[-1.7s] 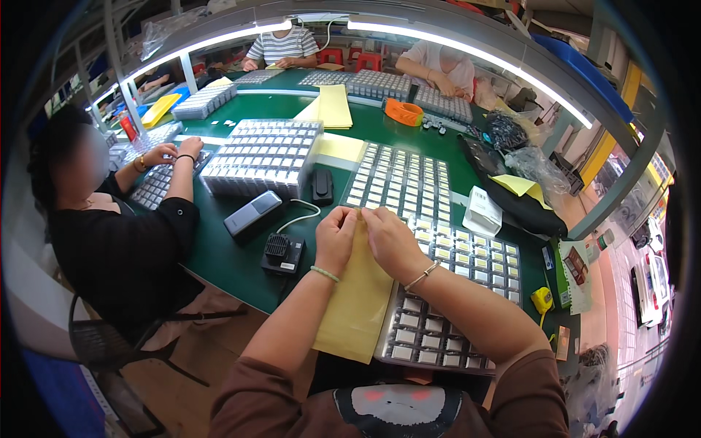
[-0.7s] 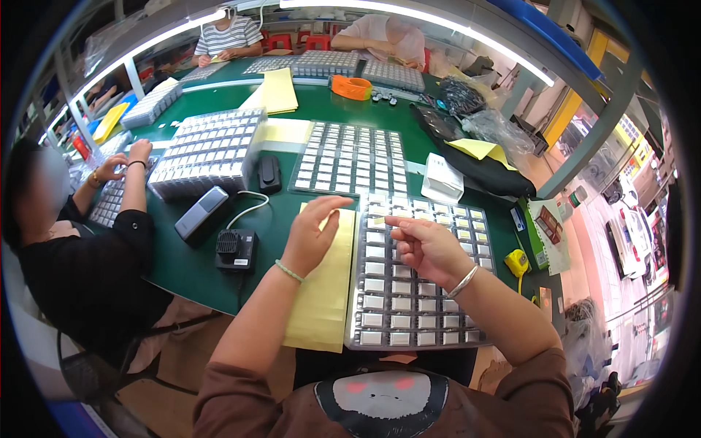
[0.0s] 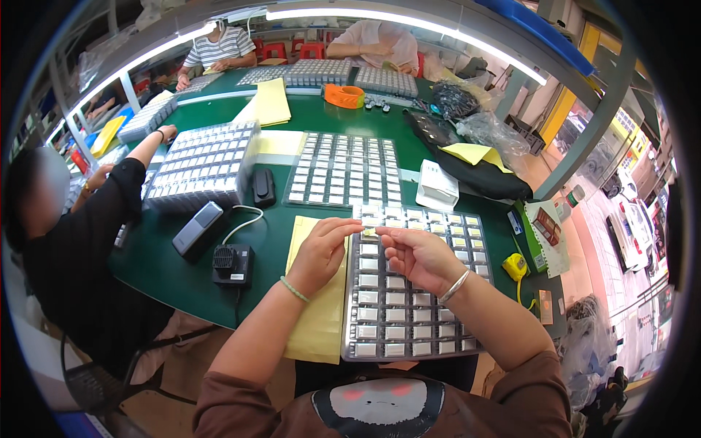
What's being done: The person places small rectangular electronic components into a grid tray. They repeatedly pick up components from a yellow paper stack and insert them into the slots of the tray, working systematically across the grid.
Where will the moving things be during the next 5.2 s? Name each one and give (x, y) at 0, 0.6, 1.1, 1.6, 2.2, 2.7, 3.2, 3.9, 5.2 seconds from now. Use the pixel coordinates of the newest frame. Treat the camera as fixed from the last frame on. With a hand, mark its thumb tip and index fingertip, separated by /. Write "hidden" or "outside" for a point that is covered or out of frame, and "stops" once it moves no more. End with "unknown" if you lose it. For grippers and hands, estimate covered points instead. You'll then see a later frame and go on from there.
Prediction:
small yellow sticker: hidden hidden hidden hidden hidden hidden hidden (378, 231) (371, 248)
left hand: (341, 239)/(361, 228) (336, 246)/(364, 235) (338, 245)/(363, 234) (323, 227)/(333, 208) (308, 220)/(302, 211) (303, 209)/(306, 209) (301, 209)/(305, 211) (315, 219)/(316, 207) (347, 252)/(366, 251)
right hand: (394, 230)/(378, 232) (391, 236)/(376, 235) (391, 250)/(378, 233) (388, 248)/(377, 233) (378, 222)/(372, 217) (322, 218)/(314, 201) (319, 227)/(313, 208) (395, 230)/(384, 233) (391, 253)/(377, 251)

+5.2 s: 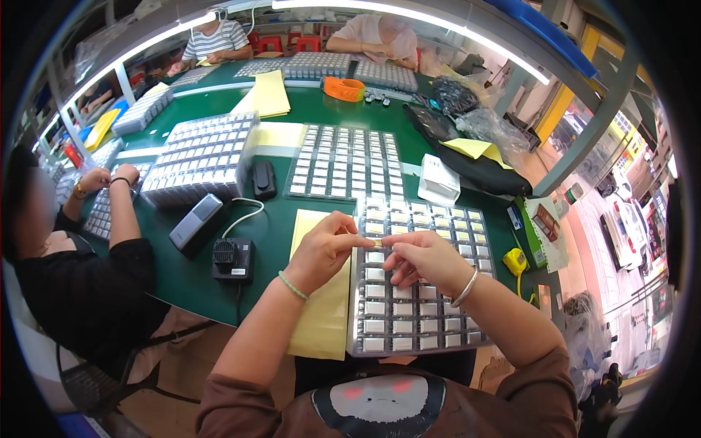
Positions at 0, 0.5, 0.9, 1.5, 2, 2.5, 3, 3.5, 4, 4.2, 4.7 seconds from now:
yellow sticker backing sheet: (322, 293) (322, 293) (322, 293) (322, 293) (322, 293) (319, 276) (333, 291) (385, 401) (481, 360) (494, 358) (502, 344)
left hand: (351, 245)/(371, 244) (350, 244)/(371, 243) (322, 231)/(316, 207) (318, 221)/(316, 202) (316, 223)/(305, 208) (305, 209)/(304, 203) (306, 331)/(302, 336) (381, 431)/(403, 395) (464, 398)/(481, 328) (473, 399)/(492, 328) (481, 382)/(496, 329)
right hand: (396, 246)/(381, 245) (397, 262)/(384, 238) (399, 254)/(387, 236) (406, 223)/(396, 218) (426, 215)/(417, 208) (416, 215)/(409, 206) (395, 296)/(378, 257) (436, 420)/(445, 399) (508, 378)/(523, 364) (517, 374)/(533, 359) (512, 377)/(531, 365)

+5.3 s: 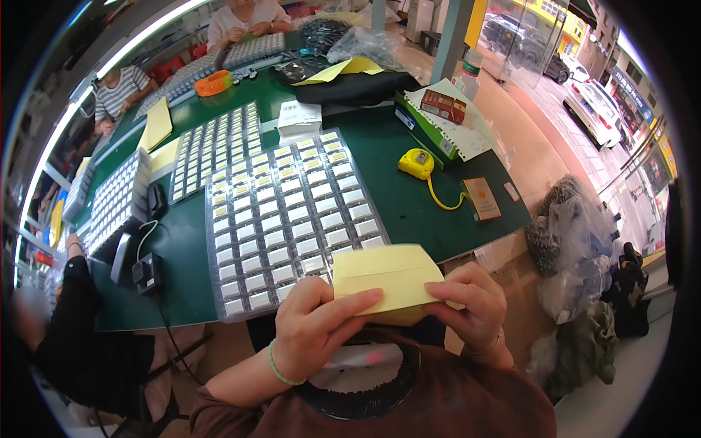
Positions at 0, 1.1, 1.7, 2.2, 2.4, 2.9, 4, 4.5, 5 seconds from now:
yellow sticker backing sheet: (386, 283) (340, 306) (336, 304) (335, 303) (334, 312) (184, 298) (225, 292) stops
small yellow sticker: hidden hidden hidden hidden (370, 281) (384, 192) (355, 175) stops
left hand: (363, 321)/(375, 293) (322, 296)/(307, 252) (318, 294)/(305, 253) (315, 293)/(303, 252) (311, 296)/(301, 254) (146, 262)/(136, 236) (203, 256)/(203, 234) stops
right hand: (427, 307)/(429, 286) (372, 275)/(368, 251) (375, 269)/(371, 251) (375, 271)/(377, 258) (375, 287)/(380, 281) (393, 196)/(396, 189) (358, 169)/(364, 172) (357, 172)/(364, 174) (358, 165)/(365, 162)

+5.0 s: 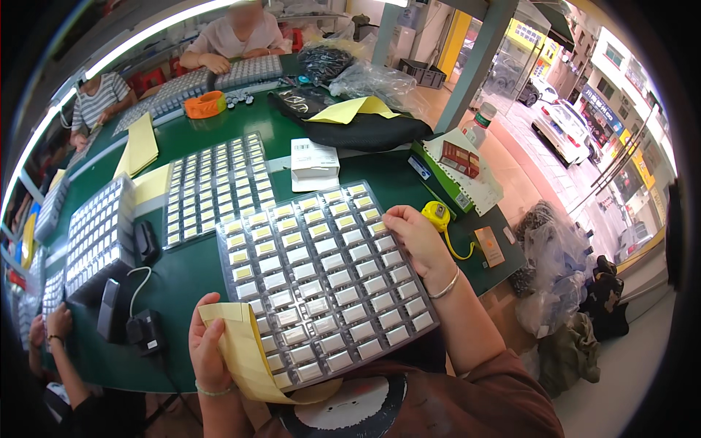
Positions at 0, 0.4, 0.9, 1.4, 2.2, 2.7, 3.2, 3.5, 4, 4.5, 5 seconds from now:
yellow sticker backing sheet: (245, 355) (263, 351) (309, 351) (312, 346) (259, 342) (259, 343) (260, 344) (260, 344) (261, 345) (261, 346) (273, 346)
small yellow sticker: hidden hidden hidden hidden (375, 225) (351, 233) (347, 237) stops
left hand: (219, 320)/(214, 292) (229, 330)/(217, 294) (287, 336)/(272, 299) (287, 330)/(274, 294) (215, 316)/(207, 283) (223, 309)/(221, 283) stops
right hand: (380, 218)/(384, 214) (384, 236)/(381, 225) (343, 311)/(339, 293) (347, 306)/(337, 287) (383, 221)/(387, 219) (360, 229)/(364, 231) (359, 231)/(364, 232) (359, 231)/(363, 233) (357, 233)/(362, 234) (359, 231)/(370, 227) (382, 242)/(365, 234)

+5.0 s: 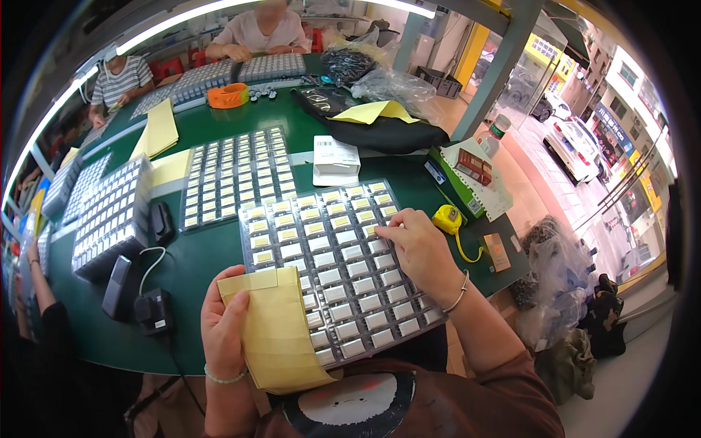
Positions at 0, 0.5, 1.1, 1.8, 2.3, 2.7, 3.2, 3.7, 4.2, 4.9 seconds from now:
yellow sticker backing sheet: (290, 329) (308, 327) (315, 332) (288, 331) (291, 335) (293, 337) (291, 338) (290, 337) (288, 336) (303, 337)
small yellow sticker: hidden hidden hidden (359, 234) (343, 236) stops
right hand: (398, 239)/(383, 229) (350, 277)/(335, 255) (341, 290)/(333, 271) (368, 230)/(368, 230) (354, 229)/(358, 230) (356, 231)/(358, 232) (352, 233)/(360, 232) (372, 235)/(355, 227) (374, 239)/(357, 229) (322, 291)/(308, 273)

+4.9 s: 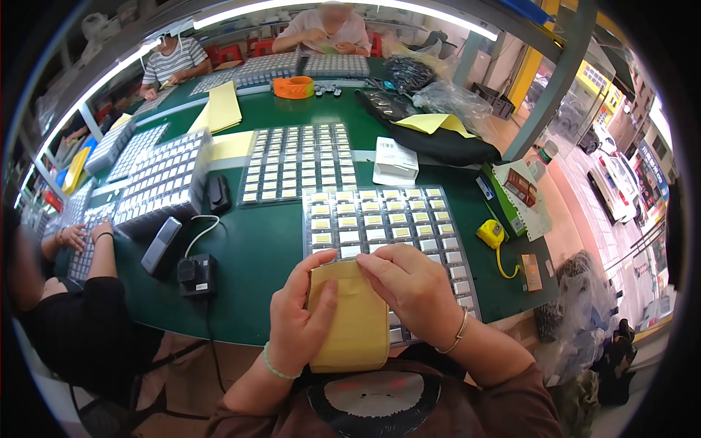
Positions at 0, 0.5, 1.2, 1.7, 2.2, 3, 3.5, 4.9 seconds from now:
yellow sticker backing sheet: (349, 316) (350, 316) (323, 315) stops
small yellow sticker: hidden hidden (390, 225) (374, 234) stops
left hand: (331, 284)/(330, 256) (331, 282)/(330, 255) (297, 273)/(298, 248) (303, 277)/(304, 252) (306, 277)/(307, 254) (306, 278)/(308, 254) (301, 278)/(303, 254) (300, 281)/(298, 252)
right hand: (374, 276)/(366, 257) (369, 270)/(369, 260) (398, 223)/(398, 225) (382, 232)/(388, 235) (384, 231)/(388, 234) (383, 234)/(391, 232) (392, 241)/(386, 235) (388, 242)/(377, 232)

